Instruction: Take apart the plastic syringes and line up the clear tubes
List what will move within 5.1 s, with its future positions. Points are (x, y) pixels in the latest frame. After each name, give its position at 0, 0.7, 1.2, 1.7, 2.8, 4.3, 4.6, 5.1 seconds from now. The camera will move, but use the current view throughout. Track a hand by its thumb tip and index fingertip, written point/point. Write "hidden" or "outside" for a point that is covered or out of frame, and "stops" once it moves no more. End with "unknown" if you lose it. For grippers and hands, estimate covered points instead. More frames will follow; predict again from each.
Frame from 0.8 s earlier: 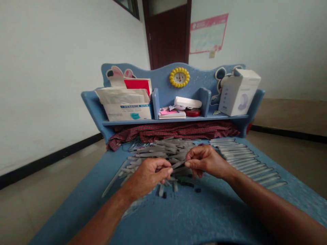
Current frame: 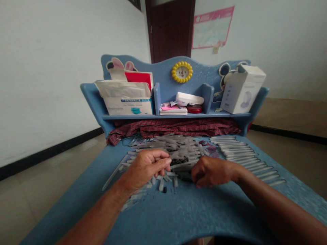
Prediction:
translucent grey plastic tube: (170, 167) (176, 166) (177, 166) (176, 169) (177, 175) (177, 172) (176, 174) (170, 168)
small black end plug: (192, 170) (188, 158) (186, 158) (187, 163) hidden hidden hidden hidden
left hand: (172, 161)/(171, 164) (177, 169)/(176, 175) (179, 168)/(177, 176) (178, 171)/(176, 178) (176, 178)/(174, 184) (175, 177)/(176, 178) (175, 178)/(175, 180) (173, 170)/(172, 171)
right hand: (199, 188)/(199, 190) (190, 160)/(185, 159) (188, 160)/(183, 159) (188, 168)/(185, 168) (183, 175)/(192, 179) (182, 169)/(193, 175) (182, 166)/(192, 175) (193, 185)/(193, 184)

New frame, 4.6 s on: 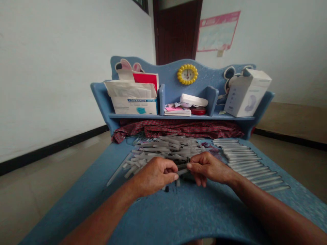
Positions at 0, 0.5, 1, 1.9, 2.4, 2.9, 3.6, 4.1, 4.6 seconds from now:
translucent grey plastic tube: (179, 173) (173, 167) (165, 161) (163, 155) (161, 152) (166, 152) (167, 147) (169, 147) (173, 175)
short clear plastic cap: (178, 182) (178, 182) (178, 182) (181, 184) (176, 177) (179, 170) (184, 159) (186, 158) hidden
left hand: (178, 177)/(178, 179) (176, 169)/(175, 170) (171, 153)/(169, 153) (167, 151)/(165, 147) (163, 148)/(161, 144) (166, 149)/(163, 146) (170, 147)/(168, 145) (174, 147)/(169, 145) (182, 155)/(182, 156)
right hand: (186, 166)/(194, 175) (196, 185)/(195, 185) (196, 184)/(194, 184) (189, 186)/(191, 189) (183, 182)/(186, 184) (180, 175)/(183, 175) (181, 161)/(181, 165) (180, 161)/(184, 167) (180, 171)/(171, 168)

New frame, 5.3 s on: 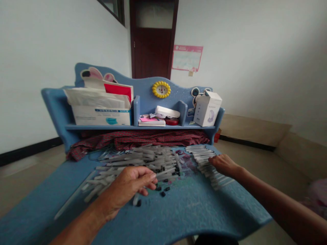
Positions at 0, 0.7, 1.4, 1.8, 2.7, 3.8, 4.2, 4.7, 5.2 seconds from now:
translucent grey plastic tube: hidden hidden hidden (157, 161) (137, 184) (130, 164) (129, 166) stops
left hand: (159, 174)/(158, 182) (142, 165)/(142, 170) (141, 166)/(141, 172) (147, 168)/(146, 179) (146, 172)/(143, 173) (136, 164)/(131, 164) (133, 167)/(130, 169) (129, 168)/(127, 172) (130, 169)/(128, 175)
right hand: (218, 161)/(212, 165) (199, 169)/(199, 172) (159, 177)/(157, 179) (159, 161)/(160, 162) (161, 172)/(157, 176) (164, 172)/(161, 174) (164, 173)/(161, 173) (162, 177)/(162, 176) (159, 182)/(159, 181)

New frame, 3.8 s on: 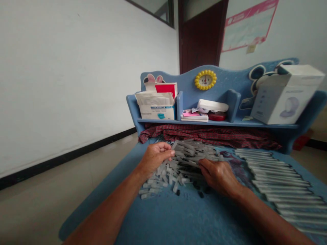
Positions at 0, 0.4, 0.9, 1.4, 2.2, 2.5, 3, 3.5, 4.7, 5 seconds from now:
translucent grey plastic tube: (171, 151) (171, 152) (170, 151) (171, 153) (165, 145) (160, 141) (157, 139) (157, 140) (170, 150) (171, 154)
left hand: (176, 152)/(172, 152) (174, 154)/(171, 156) (171, 154)/(170, 157) (172, 155)/(170, 159) (165, 147)/(165, 150) (160, 143)/(160, 146) (157, 142)/(157, 144) (157, 141)/(157, 144) (171, 152)/(172, 154) (175, 156)/(174, 157)
right hand: (203, 167)/(199, 167) (202, 168)/(200, 167) (200, 171)/(200, 169) (197, 175)/(198, 174) (187, 163)/(189, 164) (182, 159)/(184, 161) (184, 160)/(185, 163) (184, 159)/(187, 161) (210, 162)/(213, 167) (213, 162)/(217, 166)

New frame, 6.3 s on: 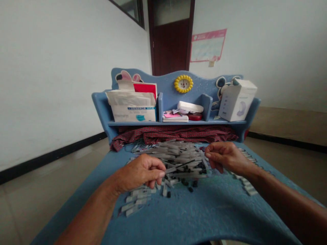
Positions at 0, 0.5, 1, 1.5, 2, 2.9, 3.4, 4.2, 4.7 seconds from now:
translucent grey plastic tube: (161, 174) (166, 160) (164, 167) (170, 168) (167, 174) (174, 177) (178, 184) stops
thin dark inner rod: (190, 162) (177, 160) hidden hidden hidden hidden hidden hidden hidden
small black end plug: hidden hidden hidden (184, 155) (183, 154) (188, 165) hidden hidden hidden
left hand: (167, 175)/(165, 178) (167, 163)/(168, 162) (170, 167)/(170, 166) (175, 170)/(174, 171) (176, 169)/(177, 173) (180, 177)/(179, 178) (180, 190)/(176, 190) (176, 189)/(174, 189) (177, 188)/(174, 189)
right hand: (205, 154)/(208, 160) (182, 165)/(181, 166) (194, 190)/(195, 192) (185, 156)/(183, 160) (185, 154)/(182, 156) (188, 168)/(188, 167) (187, 182)/(196, 187) (184, 182)/(193, 187) (185, 181)/(190, 183)

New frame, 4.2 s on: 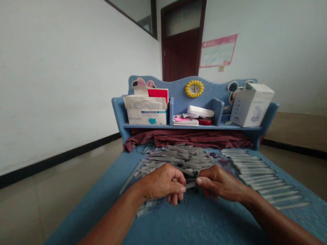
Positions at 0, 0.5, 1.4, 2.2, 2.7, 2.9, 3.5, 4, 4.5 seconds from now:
translucent grey plastic tube: (187, 186) (188, 186) (188, 187) (189, 186) (184, 199) (184, 199) (183, 201) (192, 182) (194, 183)
short clear plastic cap: hidden hidden hidden hidden hidden hidden hidden (166, 183) (171, 189)
left hand: (188, 193)/(185, 192) (188, 192)/(185, 192) (187, 193)/(187, 194) (188, 196)/(187, 193) (171, 180)/(168, 184) (170, 182)/(167, 187) (166, 177)/(164, 182) (166, 190)/(168, 184) (171, 194)/(171, 192)
right hand: (196, 186)/(205, 193) (197, 186)/(201, 188) (197, 188)/(201, 193) (195, 189)/(197, 191) (198, 198)/(207, 202) (198, 198)/(207, 203) (197, 199)/(206, 204) (210, 180)/(218, 186) (209, 183)/(217, 189)

